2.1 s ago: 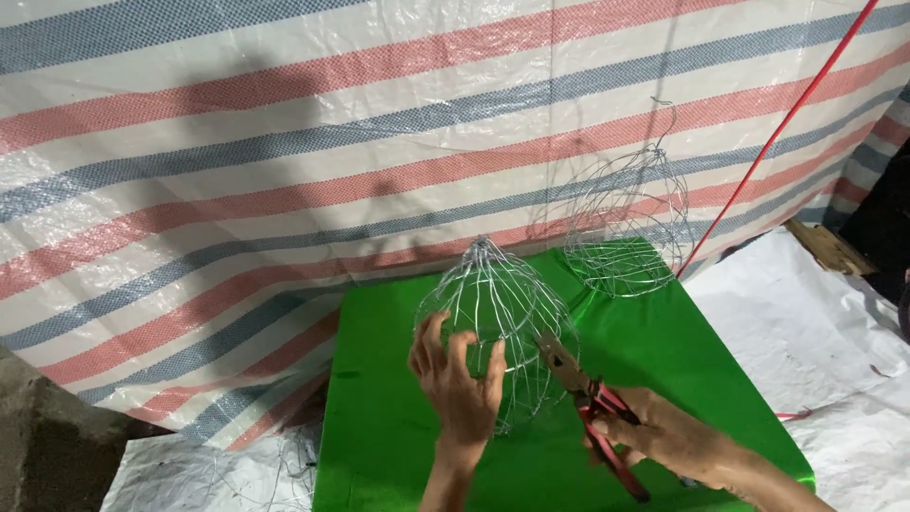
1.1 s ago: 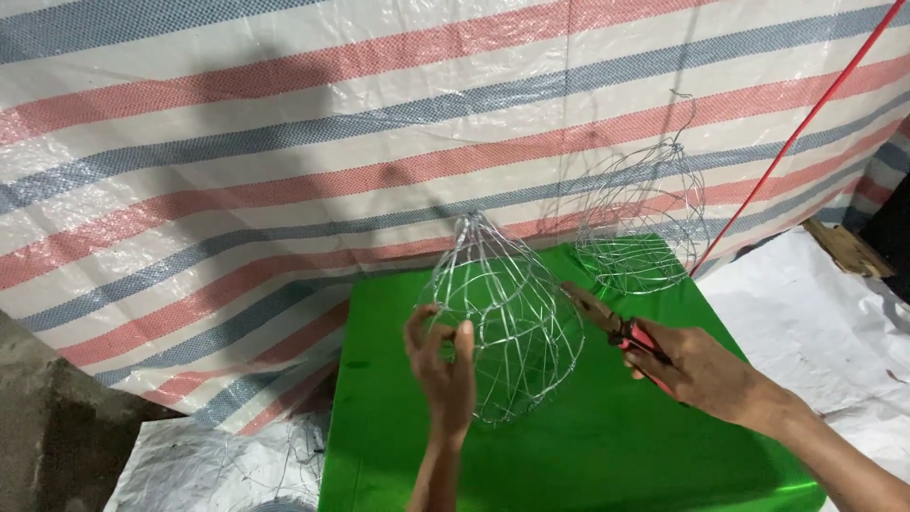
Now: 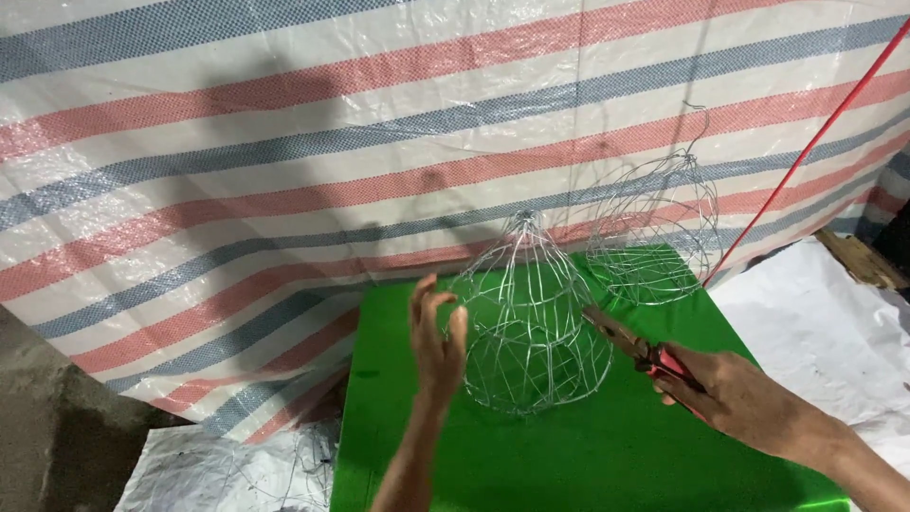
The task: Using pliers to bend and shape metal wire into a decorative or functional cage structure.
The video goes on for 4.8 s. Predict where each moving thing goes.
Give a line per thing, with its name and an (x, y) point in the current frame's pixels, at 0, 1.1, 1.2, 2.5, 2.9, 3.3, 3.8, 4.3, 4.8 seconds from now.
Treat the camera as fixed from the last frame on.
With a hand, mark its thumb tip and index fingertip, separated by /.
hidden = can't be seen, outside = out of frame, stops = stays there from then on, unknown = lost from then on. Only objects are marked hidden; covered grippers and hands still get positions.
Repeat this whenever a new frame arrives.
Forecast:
red-handled pliers: (647, 358) (602, 347) (601, 346) (595, 338) (596, 337) (597, 344) (597, 350) (598, 353) (621, 356)
left hand: (458, 310)/(454, 299) (536, 353)/(525, 340) (534, 353)/(526, 341) (537, 335)/(530, 347) (537, 340)/(532, 346) (536, 345)/(531, 347) (538, 342)/(530, 346) (538, 343)/(533, 350) (549, 346)/(531, 348)
right hand: (659, 382)/(656, 384) (619, 364)/(636, 375) (618, 365)/(636, 373) (612, 351)/(629, 355) (629, 359)/(619, 350) (634, 360)/(618, 356) (642, 372)/(621, 358) (639, 373)/(621, 367) (653, 379)/(645, 381)

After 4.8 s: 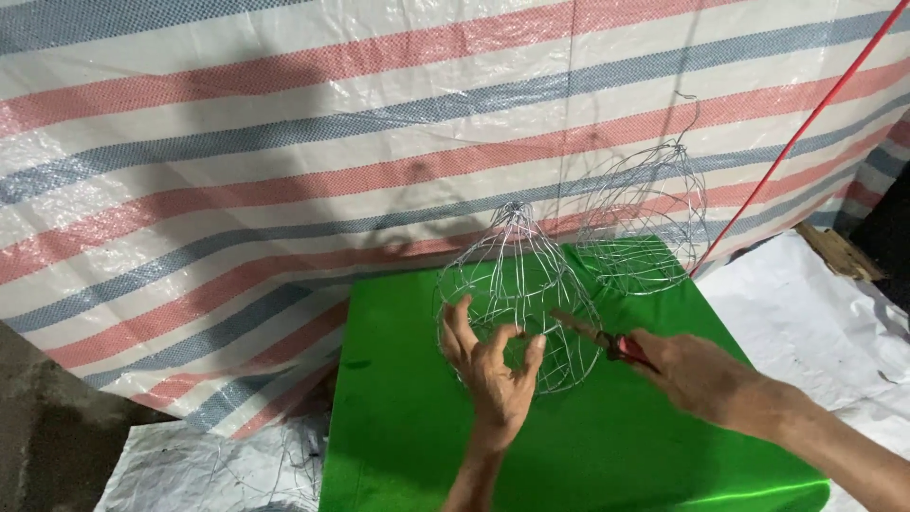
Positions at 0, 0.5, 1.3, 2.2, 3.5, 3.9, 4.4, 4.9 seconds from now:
red-handled pliers: (611, 344) (591, 344) (621, 347) (627, 353) (584, 391) (575, 379) (569, 369) (581, 373)
wire cage with pointed top: (519, 302) (519, 300) (520, 298) (539, 304) stops
left hand: (541, 334)/(524, 337) (541, 330)/(517, 337) (524, 325)/(517, 333) (506, 325)/(498, 312) (488, 331)/(489, 320) (510, 329)/(512, 337) (513, 330)/(512, 336) (482, 331)/(486, 305)
right hand: (644, 367)/(635, 369) (611, 369)/(610, 365) (634, 360)/(641, 379) (643, 377)/(645, 377) (588, 416)/(580, 428) (577, 395)/(572, 403) (571, 389)/(565, 405) (584, 393)/(580, 405)

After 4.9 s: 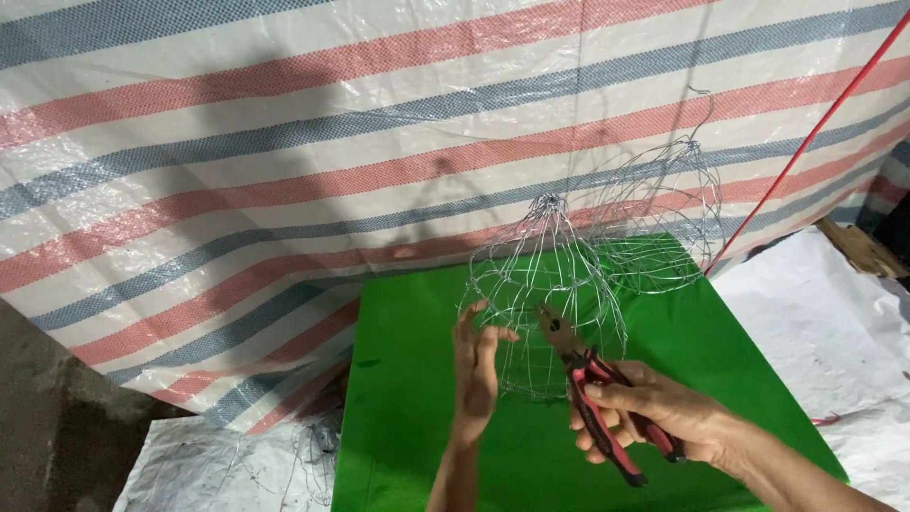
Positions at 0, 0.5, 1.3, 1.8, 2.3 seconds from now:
red-handled pliers: (586, 373) (563, 400) (544, 392) (532, 391) (539, 394)
left hand: (486, 330)/(491, 305) (492, 343)/(510, 349) (495, 346)/(508, 361) (494, 344)/(508, 357) (485, 350)/(482, 339)
right hand: (588, 393)/(585, 405) (571, 423)/(566, 434) (550, 413)/(539, 422) (541, 404)/(527, 417) (544, 406)/(533, 406)

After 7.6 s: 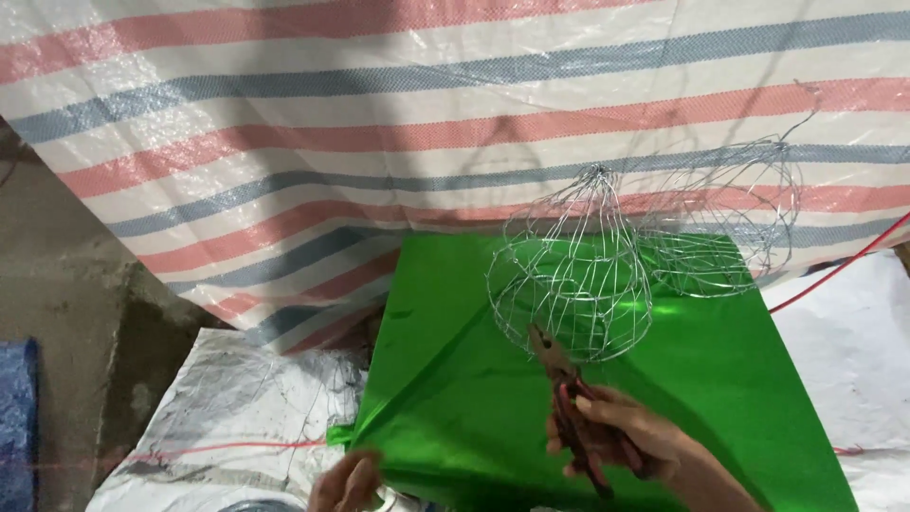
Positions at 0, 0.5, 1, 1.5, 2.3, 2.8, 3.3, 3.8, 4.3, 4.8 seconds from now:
red-handled pliers: (569, 388) (597, 382) (601, 371) (581, 365) (569, 382) (564, 373) (573, 386) (652, 362) (642, 332) (649, 306)
left hand: (365, 464)/(384, 456) (538, 324)/(539, 312) (533, 324)/(535, 348) (532, 330)/(513, 296) (524, 332)/(531, 346) (523, 330)/(530, 347) (521, 329)/(532, 337) (557, 314)/(545, 299) (573, 306)/(550, 289) (586, 301)/(573, 295)
right hand: (581, 408)/(557, 405) (611, 405)/(585, 398) (605, 397)/(576, 389) (587, 381)/(561, 372) (577, 396)/(557, 391) (570, 385)/(558, 383) (583, 410)/(564, 419) (655, 386)/(641, 385) (649, 351)/(647, 354) (666, 329)/(675, 338)

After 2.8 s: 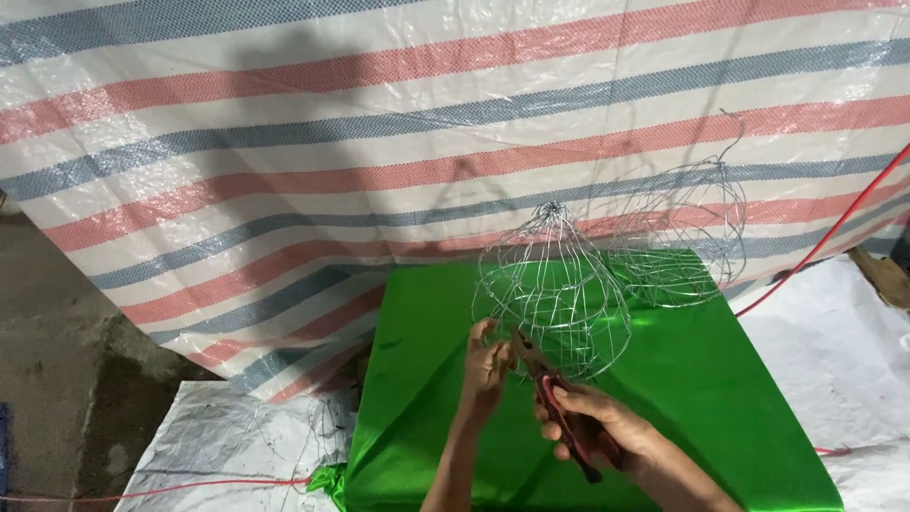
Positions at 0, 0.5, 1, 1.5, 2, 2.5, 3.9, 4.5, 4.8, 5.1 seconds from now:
red-handled pliers: (547, 384) (556, 394) (630, 369) (617, 341) (619, 314) (641, 325) (626, 331) (620, 330) (615, 331) (608, 330)
left hand: (507, 348)/(516, 366) (505, 348)/(516, 355) (537, 329)/(524, 315) (552, 321)/(529, 306) (562, 314)/(550, 310) (552, 312)/(534, 308) (547, 312)/(535, 306) (559, 306)/(554, 312) (554, 303)/(548, 313) (550, 307)/(548, 314)
right hand: (554, 394)/(543, 395) (566, 416)/(551, 428) (635, 392)/(623, 393) (625, 358)/(624, 361) (637, 334)/(646, 342) (655, 343)/(665, 359) (644, 353)/(645, 352) (635, 349)/(633, 346) (627, 350)/(626, 352) (630, 350)/(619, 345)

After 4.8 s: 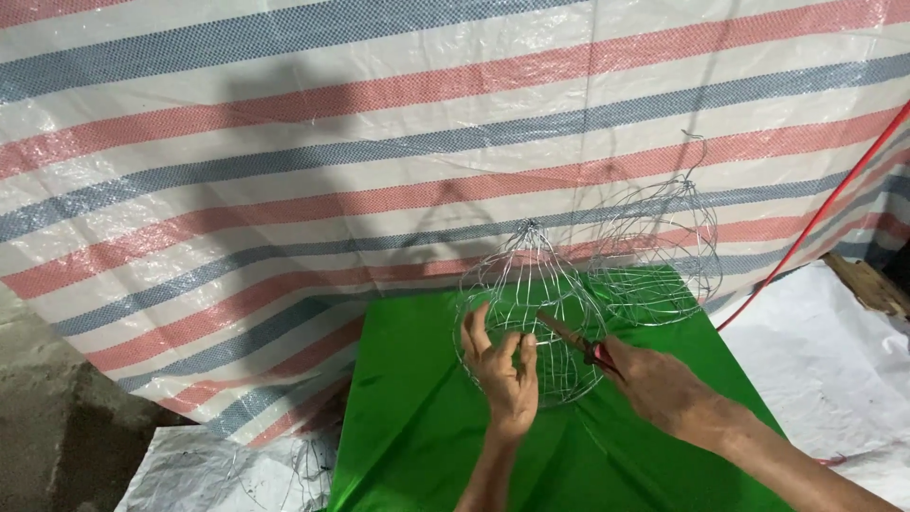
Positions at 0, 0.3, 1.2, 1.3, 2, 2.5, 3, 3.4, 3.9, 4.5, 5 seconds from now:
red-handled pliers: (594, 353) (588, 352) (590, 354) (595, 362) (583, 363) (582, 365) (599, 382) (592, 370) (631, 319) (602, 314) (609, 360)
wire cage with pointed top: (532, 314) (530, 314) (530, 318) (533, 313) (535, 314) (533, 314) (537, 308) (541, 307) (545, 309) (515, 327) (516, 338)
left hand: (530, 328)/(526, 339) (527, 332)/(526, 339) (529, 332)/(527, 344) (517, 338)/(527, 336) (530, 341)/(523, 339) (528, 341)/(522, 341) (510, 335)/(504, 328) (521, 328)/(509, 319) (494, 298)/(493, 293) (455, 328)/(461, 323) (469, 344)/(483, 348)
right hand: (608, 372)/(607, 375) (611, 372)/(601, 367) (622, 373)/(606, 362) (608, 378)/(603, 384) (603, 382)/(597, 382) (619, 382)/(603, 372) (607, 405)/(598, 412) (600, 391)/(583, 388) (615, 332)/(610, 331) (598, 334)/(588, 335) (609, 388)/(598, 387)

